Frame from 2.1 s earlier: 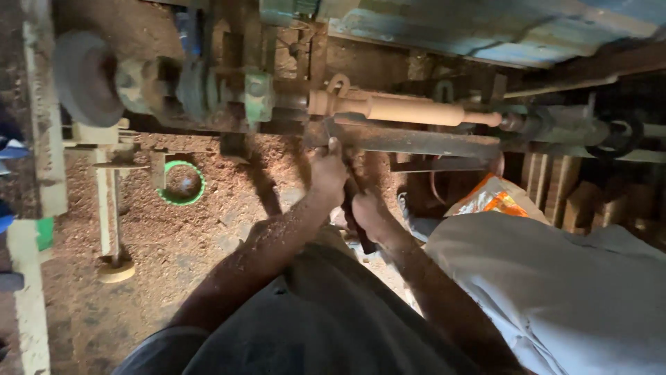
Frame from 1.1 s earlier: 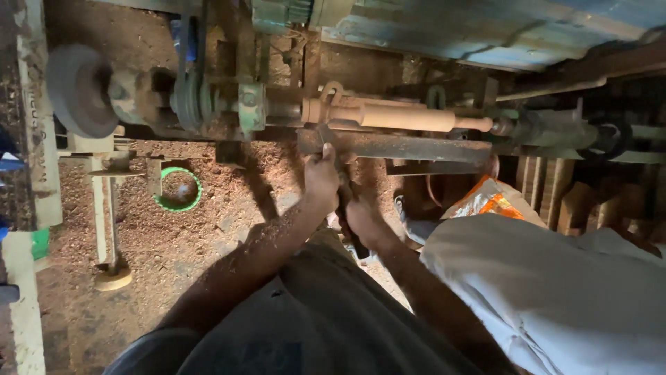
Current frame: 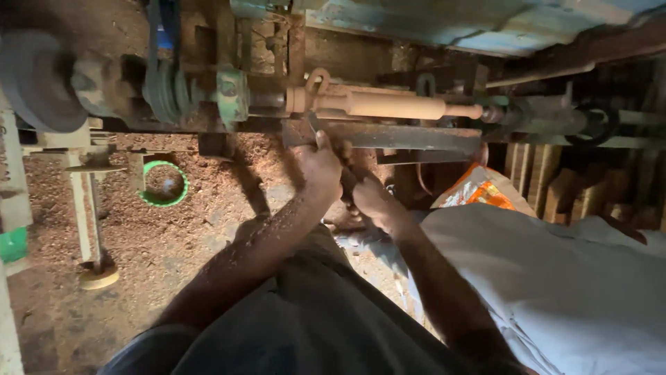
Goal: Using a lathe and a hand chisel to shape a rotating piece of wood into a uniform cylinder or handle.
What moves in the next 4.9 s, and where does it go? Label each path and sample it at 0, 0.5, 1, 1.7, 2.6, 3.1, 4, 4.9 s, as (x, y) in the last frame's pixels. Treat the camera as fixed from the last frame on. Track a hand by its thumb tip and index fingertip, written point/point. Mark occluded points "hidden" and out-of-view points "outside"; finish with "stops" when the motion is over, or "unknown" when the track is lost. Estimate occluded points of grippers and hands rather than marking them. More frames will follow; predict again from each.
dark-handled narrow turning chisel: (341, 170) (335, 183) (323, 186) (330, 187) (333, 185) (326, 184) (332, 182) (338, 176)
left hand: (319, 135)/(319, 145) (315, 139)/(326, 147) (319, 141)/(327, 156) (321, 147)/(330, 152) (319, 138)/(329, 150) (326, 140)/(330, 145) (322, 138)/(331, 153) (321, 133)/(329, 148)
right hand: (340, 170)/(337, 187) (334, 182)/(328, 189) (324, 180)/(316, 175) (328, 191)/(331, 172) (331, 191)/(331, 185) (323, 186)/(311, 189) (333, 195)/(327, 175) (338, 172)/(332, 188)

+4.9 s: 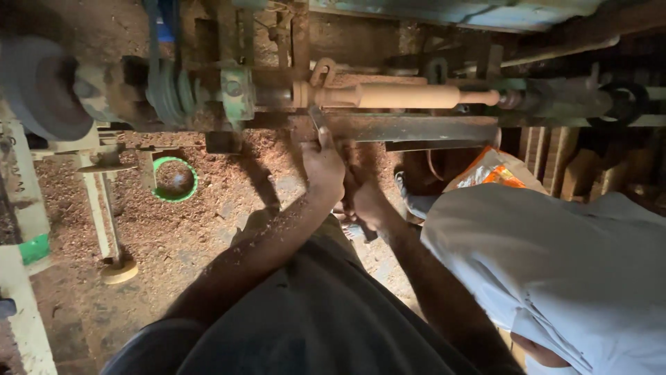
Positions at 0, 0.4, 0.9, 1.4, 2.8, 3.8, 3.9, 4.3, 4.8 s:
left hand: (324, 129)/(333, 144) (328, 142)/(333, 141) (332, 131)/(345, 144) (322, 131)/(332, 144) (334, 133)/(346, 145) (338, 137)/(346, 143) (334, 135)/(342, 143) (335, 137)/(346, 154) (346, 144)/(354, 155)
right hand: (343, 169)/(337, 185) (336, 174)/(324, 191) (339, 175)/(331, 181) (342, 169)/(334, 188) (344, 181)/(338, 186) (352, 174)/(344, 185) (350, 167)/(344, 181) (353, 173)/(335, 188) (346, 179)/(334, 187)

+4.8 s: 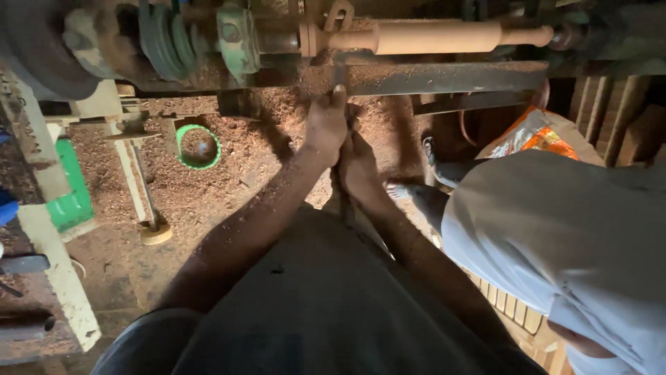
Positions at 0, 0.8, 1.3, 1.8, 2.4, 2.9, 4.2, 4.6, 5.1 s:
dark-handled narrow turning chisel: (342, 135) (345, 129) (365, 130) (358, 134) (350, 143) (374, 128) (59, 365) outside outside
wide flat round-nosed chisel: hidden hidden hidden hidden hidden hidden (80, 294) (80, 294) (108, 283)
left hand: (342, 89)/(352, 103) (346, 91)/(356, 95) (349, 88)/(356, 93) (340, 81)/(354, 91) (352, 89)/(360, 101) (339, 80)/(346, 83) (138, 347)/(135, 338) (76, 320)/(60, 340) (63, 341)/(67, 333)
right hand: (344, 131)/(333, 143) (331, 144)/(333, 134) (365, 126)/(350, 143) (354, 120)/(341, 140) (350, 131)/(334, 139) (364, 124)/(363, 132) (189, 309)/(179, 280) (95, 319)/(76, 289) (95, 339)/(66, 325)

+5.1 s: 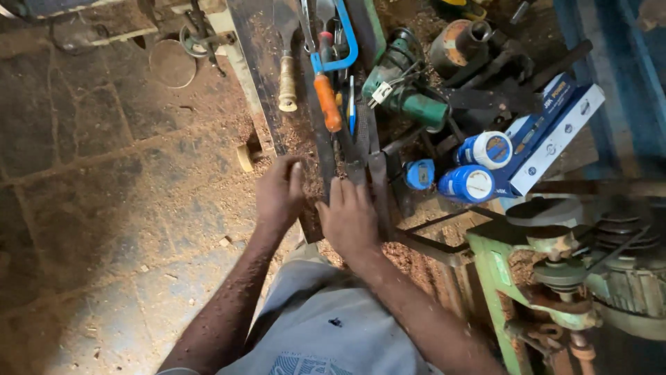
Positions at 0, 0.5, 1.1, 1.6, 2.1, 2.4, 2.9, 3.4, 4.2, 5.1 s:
wide flat round-nosed chisel: (328, 167) (304, 191) (487, 339) outside outside outside outside outside stops
left hand: (299, 168)/(299, 163) (290, 190)/(300, 182) outside/(603, 372) outside outside outside outside outside outside outside
right hand: (319, 206)/(335, 178) (321, 241)/(327, 224) outside outside outside outside outside outside outside outside

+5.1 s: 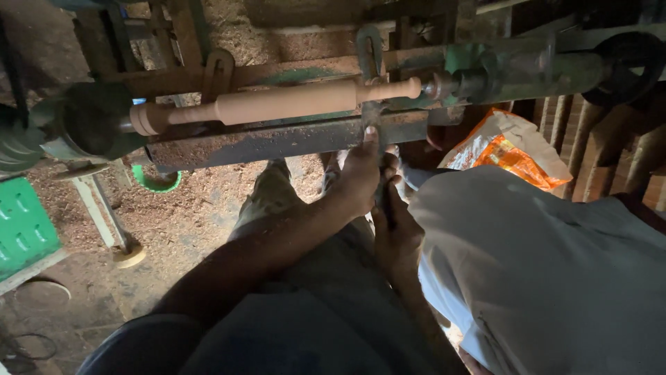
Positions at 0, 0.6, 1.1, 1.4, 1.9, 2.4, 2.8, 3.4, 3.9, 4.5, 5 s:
wide flat round-nosed chisel: (380, 167) (385, 164) (386, 164) stops
left hand: (370, 129)/(390, 150) (366, 127)/(391, 148) (363, 129)/(392, 145) (365, 131)/(393, 144) (371, 131)/(390, 150) (389, 138)/(402, 153) (389, 139)/(399, 155) (389, 138)/(403, 153) (390, 136)/(404, 152) (390, 138)/(405, 152) (383, 135)/(400, 147)
right hand: (376, 207)/(396, 179) (388, 204)/(404, 179) (397, 202)/(406, 171) (395, 205)/(407, 176) (387, 204)/(403, 178) (372, 216)/(398, 190) (374, 212)/(398, 188) (381, 213)/(400, 188) stops

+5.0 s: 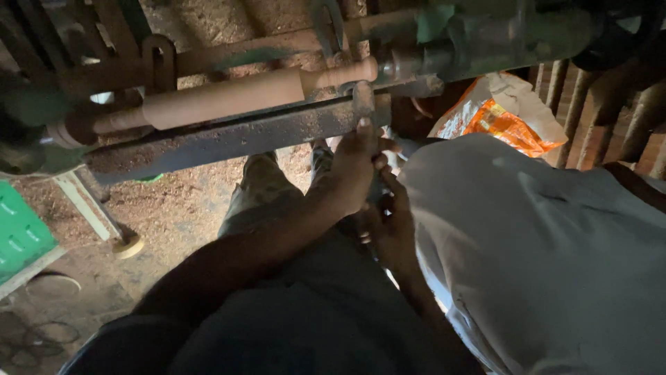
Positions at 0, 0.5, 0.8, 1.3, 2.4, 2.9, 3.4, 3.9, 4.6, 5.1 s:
wide flat round-nosed chisel: (371, 153) (360, 146) (359, 145) (362, 145) (367, 149) (374, 153) (378, 156) (382, 153) (369, 155) (362, 154)
left hand: (360, 123)/(381, 134) (360, 123)/(374, 146) (360, 123)/(372, 147) (365, 124)/(378, 139) (362, 123)/(379, 139) (365, 123)/(383, 145) (366, 118)/(381, 134) (368, 116)/(390, 141) (368, 119)/(384, 136) (364, 123)/(382, 139)
right hand: (364, 203)/(382, 173) (340, 193)/(348, 178) (336, 200)/(340, 175) (350, 198)/(367, 172) (361, 193)/(365, 169) (370, 191)/(370, 166) (381, 190)/(378, 192) (390, 186)/(385, 185) (364, 199)/(373, 172) (350, 201)/(357, 180)

